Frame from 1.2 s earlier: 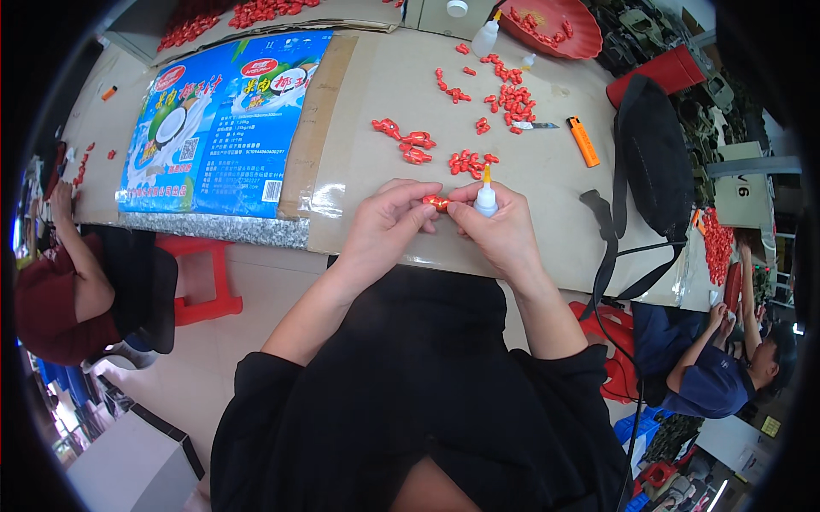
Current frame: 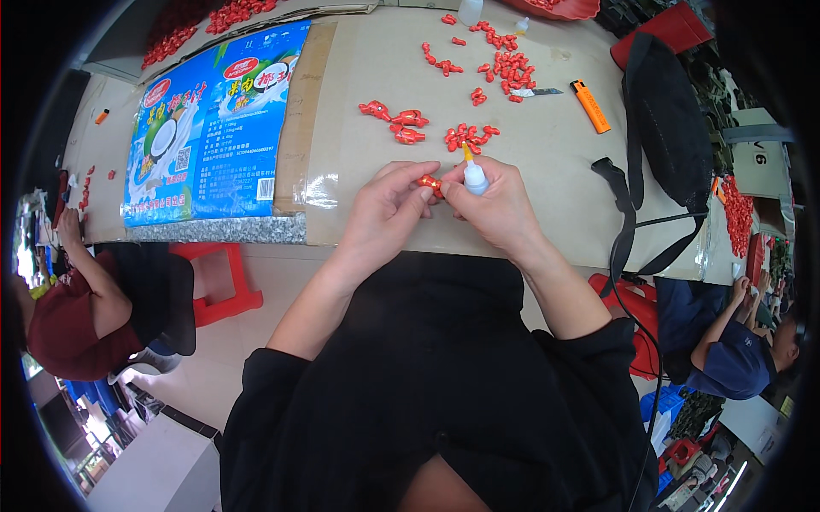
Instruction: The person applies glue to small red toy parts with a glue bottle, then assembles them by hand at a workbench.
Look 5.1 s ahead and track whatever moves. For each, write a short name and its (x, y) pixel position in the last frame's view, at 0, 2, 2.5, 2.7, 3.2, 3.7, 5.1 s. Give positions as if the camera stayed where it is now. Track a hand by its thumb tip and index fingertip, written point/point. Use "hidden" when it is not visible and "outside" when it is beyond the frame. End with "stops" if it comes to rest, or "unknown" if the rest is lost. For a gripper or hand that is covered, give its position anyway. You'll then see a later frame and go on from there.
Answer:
white glue bottle with yellow nozzle: (474, 175) (473, 170) (484, 176) (484, 184) (485, 188) (484, 178) (481, 179)
left hand: (429, 193)/(440, 168) (432, 189)/(440, 166) (430, 191)/(439, 168) (426, 196)/(437, 174) (428, 196)/(430, 160) (431, 193)/(435, 169) (430, 194)/(434, 186)

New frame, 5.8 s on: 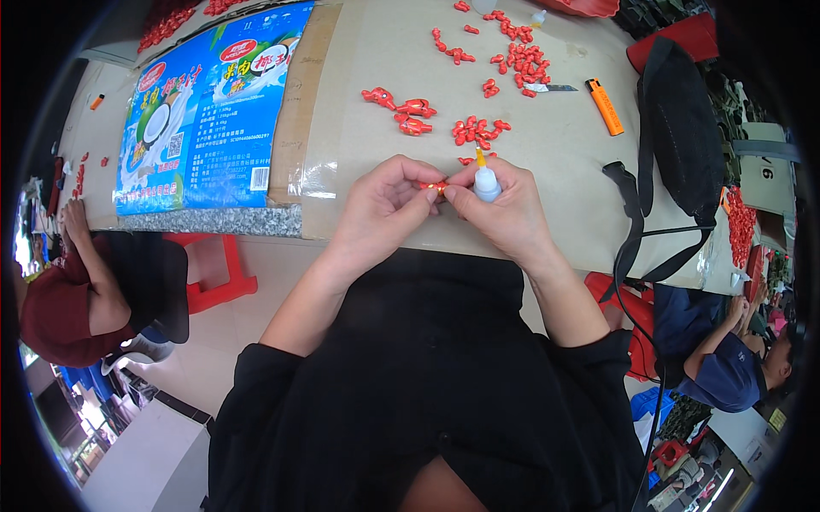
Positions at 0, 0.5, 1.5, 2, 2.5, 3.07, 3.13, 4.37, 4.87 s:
white glue bottle with yellow nozzle: (486, 182) (584, 196) (516, 167) (534, 149) (518, 176) (507, 189) stops
red toy figure with gold markings: (434, 188) (533, 175) (569, 152) stops
red toy body with gold markings: (413, 127) (413, 127) (404, 162) (424, 159) (423, 168) stops
left hand: (436, 192)/(440, 180) (442, 185)/(444, 160) (369, 153)/(412, 149) (434, 180)/(426, 145) (433, 184)/(419, 155) stops
right hand: (450, 194)/(456, 194) (543, 194)/(544, 190) (536, 158)/(507, 132) (563, 149)/(544, 132) (523, 184)/(529, 161) (498, 201)/(515, 175) (497, 202)/(515, 175) (486, 200)/(510, 174) (490, 199)/(513, 176)

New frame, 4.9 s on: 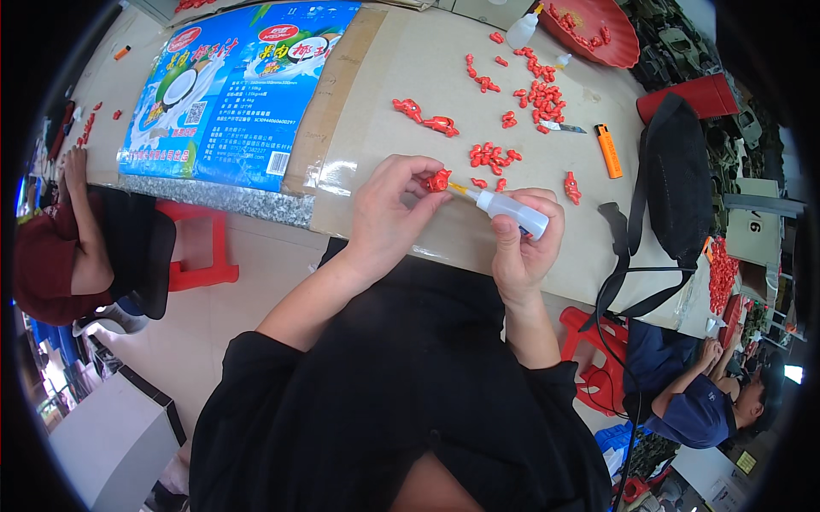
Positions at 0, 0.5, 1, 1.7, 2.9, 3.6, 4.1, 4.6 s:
white glue bottle with yellow nozzle: (510, 211) (525, 197) (526, 196) (515, 212) (516, 212) (525, 201) (522, 215) (521, 216)
red toy body with gold markings: (438, 180) (440, 177) (439, 190) (426, 188) (430, 187) (435, 195) (438, 198) hidden
left hand: (445, 197)/(437, 170) (441, 192)/(435, 168) (433, 197)/(454, 180) (419, 187)/(452, 181) (422, 185)/(450, 176) (432, 204)/(439, 183) (434, 209)/(438, 185) unknown
right hand: (497, 220)/(520, 201) (544, 201)/(535, 188) (550, 200)/(536, 185) (506, 223)/(524, 200) (506, 219)/(527, 202) (544, 203)/(532, 190) (517, 221)/(529, 204) (516, 221)/(528, 204)

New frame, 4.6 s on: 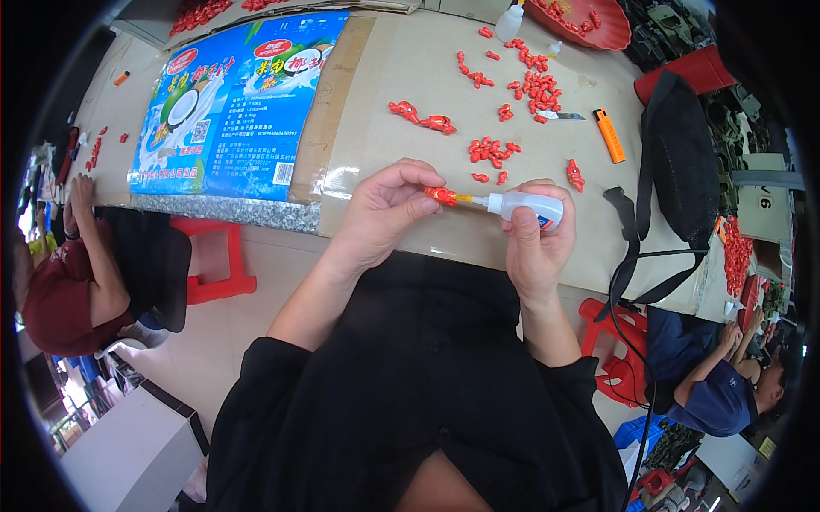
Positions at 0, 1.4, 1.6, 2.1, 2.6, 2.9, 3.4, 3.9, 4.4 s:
white glue bottle with yellow nozzle: (524, 207) (498, 177) (503, 177) (524, 202) (532, 206) (540, 202) (541, 203) (525, 213) (520, 215)
red toy body with gold markings: hidden (420, 170) (421, 168) (434, 180) (441, 183) (456, 183) (464, 197) stops
small red toy part: (479, 178) hidden hidden (501, 182) (507, 180) (502, 181) (492, 195) (478, 203) (474, 205)
right hand: (519, 212)/(531, 194) (488, 184)/(495, 167) (488, 184)/(494, 171) (514, 180)/(506, 173) (523, 186)/(521, 179) (509, 192)/(512, 178) (502, 203)/(503, 191) (486, 211)/(490, 204) (482, 214)/(486, 207)

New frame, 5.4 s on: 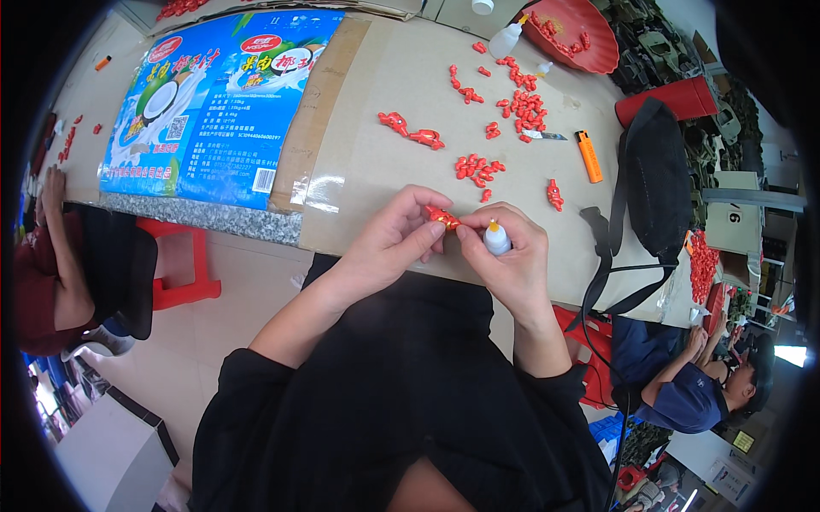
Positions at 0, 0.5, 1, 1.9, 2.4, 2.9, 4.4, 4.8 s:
white glue bottle with yellow nozzle: (496, 238) (489, 238) (487, 239) (495, 230) (488, 221) stops

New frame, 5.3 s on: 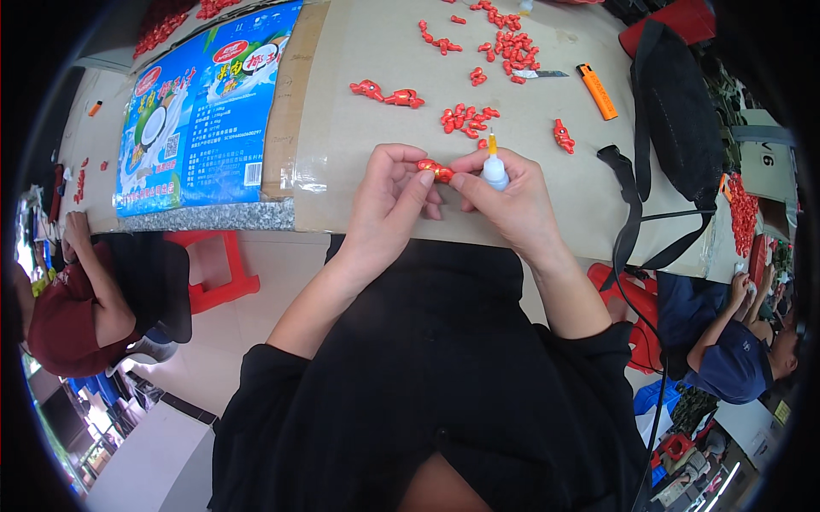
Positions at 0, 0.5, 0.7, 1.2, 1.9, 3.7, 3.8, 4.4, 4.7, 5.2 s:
white glue bottle with yellow nozzle: (495, 170) (488, 177) (552, 163) (725, 152) (730, 225) hidden hidden (681, 209) (665, 197) (626, 180)
red toy body with gold markings: (430, 169) (427, 178) (423, 183) (418, 185) (410, 183) (405, 132) (409, 134) (440, 139) (434, 145) (448, 147)
small red toy part: (446, 175) (437, 189) (429, 194) (423, 196) (416, 193) hidden hidden hidden hidden hidden
black waist bag with strap: (676, 113) (676, 113) (676, 113) (676, 113) (691, 159) hidden hidden (679, 151) stops
left hand: (430, 176)/(428, 151) (448, 197)/(439, 153) (443, 200)/(437, 161) (439, 204)/(435, 165) (429, 203)/(423, 162) (426, 146)/(417, 116) (432, 145)/(423, 116) (467, 164)/(465, 135) (465, 164)/(469, 138) (469, 170)/(471, 139)
right hand: (457, 178)/(458, 175) (457, 185)/(453, 182) (518, 154)/(514, 152) (709, 133)/(738, 144) (722, 205)/(723, 211) (688, 193)/(686, 187) (688, 198)/(685, 192) (665, 190)/(662, 175) (645, 168)/(640, 154) (599, 158)/(597, 152)

